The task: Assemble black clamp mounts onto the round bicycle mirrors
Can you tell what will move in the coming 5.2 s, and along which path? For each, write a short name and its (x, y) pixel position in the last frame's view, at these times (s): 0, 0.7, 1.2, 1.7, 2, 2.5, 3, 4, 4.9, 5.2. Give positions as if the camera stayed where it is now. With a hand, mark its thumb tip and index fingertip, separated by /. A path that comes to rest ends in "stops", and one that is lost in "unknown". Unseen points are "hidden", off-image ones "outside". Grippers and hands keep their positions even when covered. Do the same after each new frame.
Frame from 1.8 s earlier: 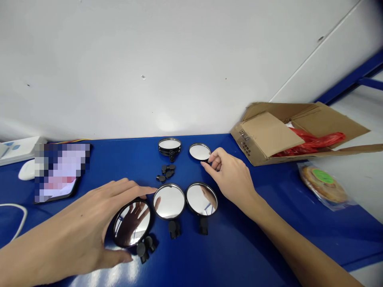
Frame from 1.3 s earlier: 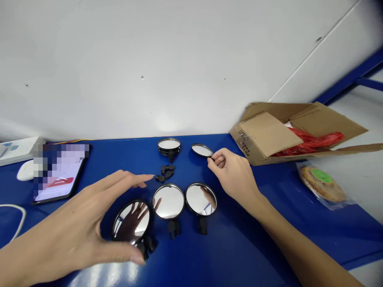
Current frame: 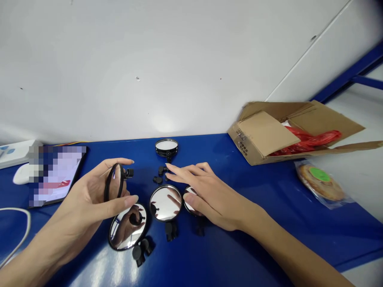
round black-rimmed bicycle mirror: (114, 183) (109, 179) (130, 196) (137, 208) (140, 209) (144, 215) (142, 213) (160, 181) (165, 201) (168, 206)
black plastic clamp mount: hidden (192, 170) (178, 199) (173, 209) (173, 209) (171, 212) (173, 213) (184, 193) (179, 233) (178, 241)
left hand: (138, 198)/(130, 164) (114, 160)/(129, 167) (155, 206)/(138, 175) (155, 211)/(148, 190) (147, 213)/(152, 194) (154, 215)/(155, 195) (163, 219)/(149, 190) (147, 187)/(147, 169) (149, 192)/(157, 179) (153, 196)/(162, 183)
right hand: (180, 194)/(165, 168) (196, 169)/(190, 169) (173, 209)/(177, 198) (166, 224)/(172, 208) (169, 218)/(171, 209) (168, 221)/(169, 212) (172, 214)/(168, 209) (181, 194)/(181, 191) (175, 255)/(166, 185) (173, 263)/(163, 189)

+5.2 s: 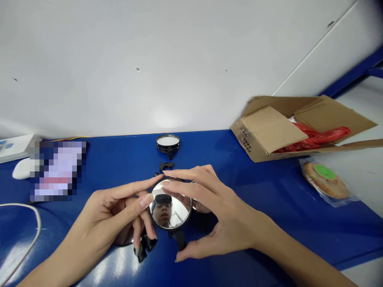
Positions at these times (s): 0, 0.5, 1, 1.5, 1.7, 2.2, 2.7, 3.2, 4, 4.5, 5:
round black-rimmed bicycle mirror: (170, 203) (202, 185) (202, 196) (202, 196) (203, 195) (200, 197) stops
round black-rimmed bicycle mirror: (168, 141) (168, 141) (168, 141) (168, 141) (168, 141) (168, 141) (165, 141) (149, 148) (123, 184) (130, 194) (138, 198)
black plastic clamp mount: (180, 239) (208, 207) (204, 222) stops
black plastic clamp mount: (170, 165) (170, 165) (170, 165) (170, 165) (170, 165) (170, 165) (170, 165) (170, 165) (169, 165) (179, 170) (180, 193)
left hand: (154, 193)/(163, 180) (143, 177)/(148, 170) (141, 178)/(147, 169) (144, 174)/(148, 169) (144, 175)/(147, 169) (142, 175)/(146, 170) (142, 177)/(147, 171) (133, 174)/(135, 155) (142, 177)/(131, 173) (152, 187)/(147, 184) (158, 197)/(154, 192)
right hand: (175, 260)/(165, 186) (197, 222)/(190, 175) (199, 244)/(198, 195) (198, 236)/(191, 187) (200, 237)/(191, 185) (195, 170)/(188, 163) (170, 153)/(164, 152) (164, 161)/(156, 163) (169, 166)/(167, 164) (177, 175)/(180, 173) (181, 189)/(184, 190)

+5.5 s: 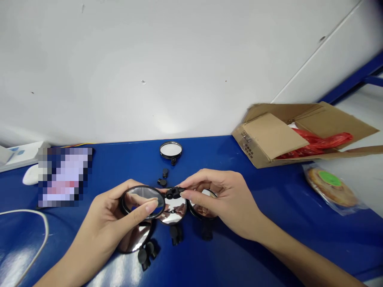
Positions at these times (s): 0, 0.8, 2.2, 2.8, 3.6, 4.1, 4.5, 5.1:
round black-rimmed bicycle mirror: (143, 202) (144, 210) (154, 197) (155, 198) (162, 224) (171, 206) stops
black plastic clamp mount: (178, 192) (179, 203) (180, 195) (183, 202) (180, 270) (176, 236) stops
left hand: (162, 198)/(157, 199) (165, 210)/(162, 204) (171, 216)/(155, 175) (164, 224)/(157, 172) (155, 247)/(158, 170) (133, 176)/(138, 166) (138, 179)/(142, 168) (138, 180)/(139, 169)
right hand: (180, 194)/(180, 191) (180, 213)/(188, 208) (178, 202)/(176, 194) (183, 215)/(179, 200) outside/(157, 200) (169, 256)/(170, 204) (167, 252)/(170, 203) (174, 164)/(168, 162)

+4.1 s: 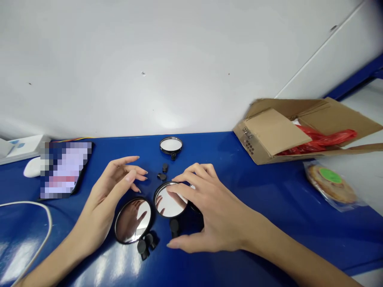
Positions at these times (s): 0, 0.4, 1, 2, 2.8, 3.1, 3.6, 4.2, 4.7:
round black-rimmed bicycle mirror: (171, 144) (171, 144) (171, 144) (127, 174) (134, 181) (138, 191) (140, 201) (140, 208) (145, 203)
black plastic clamp mount: (165, 168) (165, 168) (165, 168) (165, 168) (184, 161) (184, 184) (175, 189) (178, 194) (178, 194)
left hand: (132, 169)/(138, 160) (138, 173)/(141, 163) (138, 174)/(139, 163) (137, 167)/(136, 166) (146, 178)/(143, 177) (152, 189)/(147, 187) (151, 204)/(155, 197) (152, 211)/(158, 201) (157, 203)/(155, 197)
right hand: (168, 247)/(170, 198) (166, 243)/(169, 196) (174, 159)/(167, 157) (172, 161)/(161, 162) (183, 162)/(175, 161) (178, 185)/(183, 178) (175, 193)/(179, 186) (173, 207)/(180, 194) (169, 200)/(170, 192)

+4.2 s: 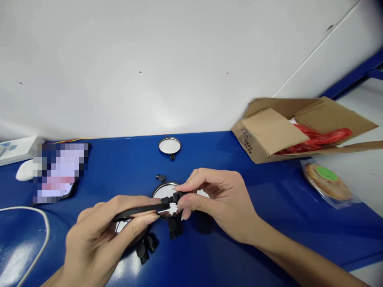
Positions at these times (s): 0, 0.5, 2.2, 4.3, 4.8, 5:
round black-rimmed bicycle mirror: (139, 211) (144, 206) (127, 223) stops
round black-rimmed bicycle mirror: (169, 146) (169, 146) (169, 146) (164, 144) (116, 171) (115, 171)
black plastic clamp mount: (178, 197) (177, 196) (138, 252) (138, 248) stops
left hand: (151, 215)/(158, 204) (157, 206)/(154, 199) (131, 221)/(139, 182) unknown
right hand: (173, 210)/(180, 196) (169, 203)/(170, 194) (182, 187)/(175, 181) (173, 153)/(175, 154) (152, 174)/(156, 165) (156, 177)/(164, 175)

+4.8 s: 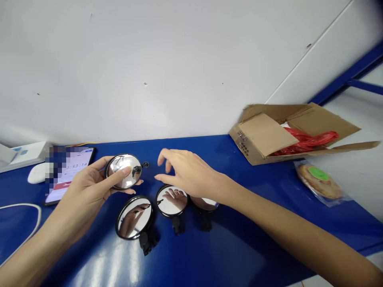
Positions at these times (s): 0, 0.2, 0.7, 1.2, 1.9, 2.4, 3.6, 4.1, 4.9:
round black-rimmed bicycle mirror: (124, 171) (124, 172) (126, 173) (138, 193) (141, 208) (145, 211) (148, 203) (155, 184) (170, 188)
black plastic clamp mount: (164, 177) (164, 177) (176, 163) (185, 182) (178, 194) (178, 202) (176, 194) (180, 183) (176, 195)
left hand: (136, 165)/(134, 163) (139, 172)/(132, 164) (143, 175)/(133, 162) (157, 194)/(154, 186) (150, 209)/(163, 198) (159, 214)/(170, 201) (169, 207)/(159, 178) (161, 205)/(152, 166) (144, 184)/(149, 164)
right hand: (156, 175)/(159, 167) (159, 178)/(167, 176) (175, 165)/(175, 164) (176, 196)/(188, 181) (174, 207)/(177, 193) (173, 216)/(174, 202) (176, 200)/(169, 192) (176, 190)/(175, 181) (181, 190)/(176, 191)

